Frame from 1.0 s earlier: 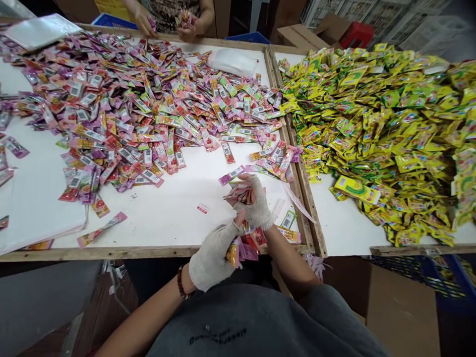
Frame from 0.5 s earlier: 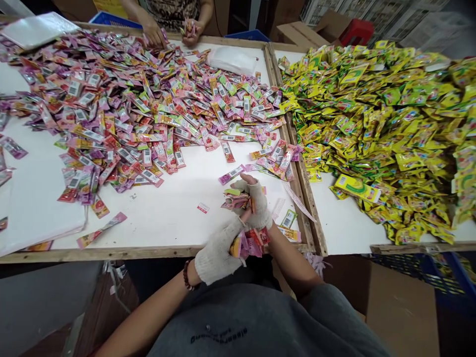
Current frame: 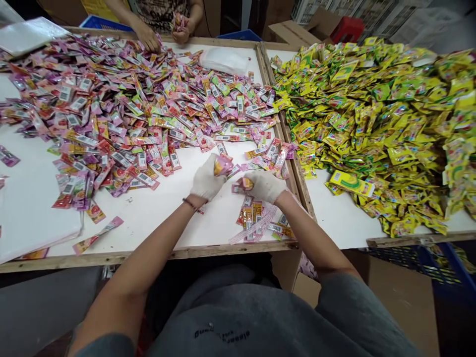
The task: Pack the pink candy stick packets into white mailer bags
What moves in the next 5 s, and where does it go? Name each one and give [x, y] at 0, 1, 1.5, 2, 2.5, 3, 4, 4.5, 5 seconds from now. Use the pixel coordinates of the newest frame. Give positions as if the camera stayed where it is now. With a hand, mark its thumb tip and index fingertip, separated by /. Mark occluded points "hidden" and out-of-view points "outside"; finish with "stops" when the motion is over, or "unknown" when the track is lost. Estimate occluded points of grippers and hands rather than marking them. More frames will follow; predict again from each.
bunch of pink candy stick packets: [242, 184] [216, 188] [215, 199] [215, 200] [203, 208] [201, 206] [212, 205] [195, 176] [179, 154]
white mailer bag: [36, 210] [36, 210] [8, 236] outside [162, 202] [153, 206] [155, 196] [145, 205] [124, 193]
left hand: [225, 180]/[223, 166] [200, 180]/[210, 181] [53, 220]/[47, 217] outside [207, 208]/[207, 205] [193, 199]/[198, 195] [204, 196]/[207, 197] [174, 179]/[174, 188] [152, 155]/[144, 168]
right hand: [246, 188]/[245, 182] [201, 192]/[206, 184] [208, 205]/[211, 198] [205, 206]/[210, 197] [205, 218]/[202, 199] [203, 214]/[201, 202] [206, 195]/[205, 195] [200, 174]/[199, 186] [173, 153]/[189, 153]

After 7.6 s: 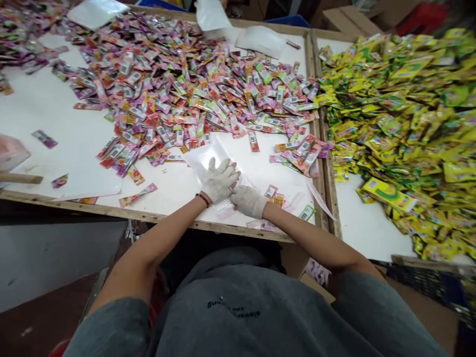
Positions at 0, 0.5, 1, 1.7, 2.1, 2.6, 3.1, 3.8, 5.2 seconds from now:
white mailer bag: [213, 171] [220, 161] [218, 163] [210, 171] [120, 129] outside stops
left hand: [233, 182]/[238, 177] [234, 182]/[241, 172] [210, 194]/[212, 195] [204, 173]/[196, 181] [120, 88]/[102, 78] [211, 159]/[209, 146] [194, 122]/[192, 120] [186, 178]/[190, 173] [217, 182]/[226, 176]
right hand: [234, 205]/[233, 203] [273, 195]/[263, 186] [246, 179]/[242, 180] [237, 176]/[242, 177] [244, 170]/[243, 168] [235, 162]/[241, 150] [254, 148]/[258, 138] [261, 181]/[254, 179] [263, 167]/[258, 165]

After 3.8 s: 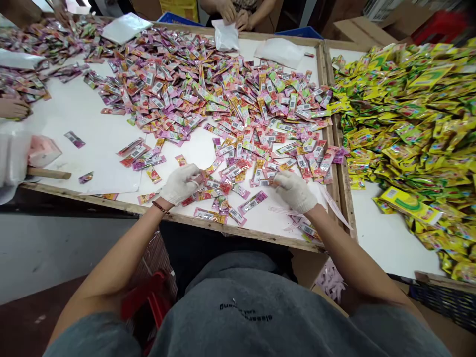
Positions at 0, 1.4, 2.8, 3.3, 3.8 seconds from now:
bunch of pink candy stick packets: hidden [239, 176] [215, 173] [217, 165] [219, 158]
left hand: [201, 178]/[205, 173] [231, 183]/[239, 178] [210, 180]/[218, 168] unknown
right hand: [274, 184]/[267, 182] [276, 169]/[271, 167] [254, 190]/[257, 184] [261, 179]/[259, 175] [237, 139]/[244, 136]

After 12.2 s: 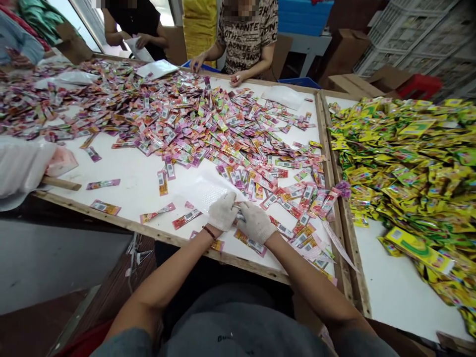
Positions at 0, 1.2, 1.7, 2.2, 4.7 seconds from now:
bunch of pink candy stick packets: [239, 213] [251, 180] [235, 133] hidden hidden
white mailer bag: [209, 192] [230, 185] [228, 163] [248, 195] [228, 198]
left hand: [231, 203]/[234, 199] [226, 167]/[225, 170] [209, 132]/[204, 140] [238, 186]/[236, 187] [245, 204]/[247, 196]
right hand: [237, 218]/[236, 206] [248, 181]/[250, 183] [253, 139]/[260, 142] [259, 200]/[269, 209] unknown

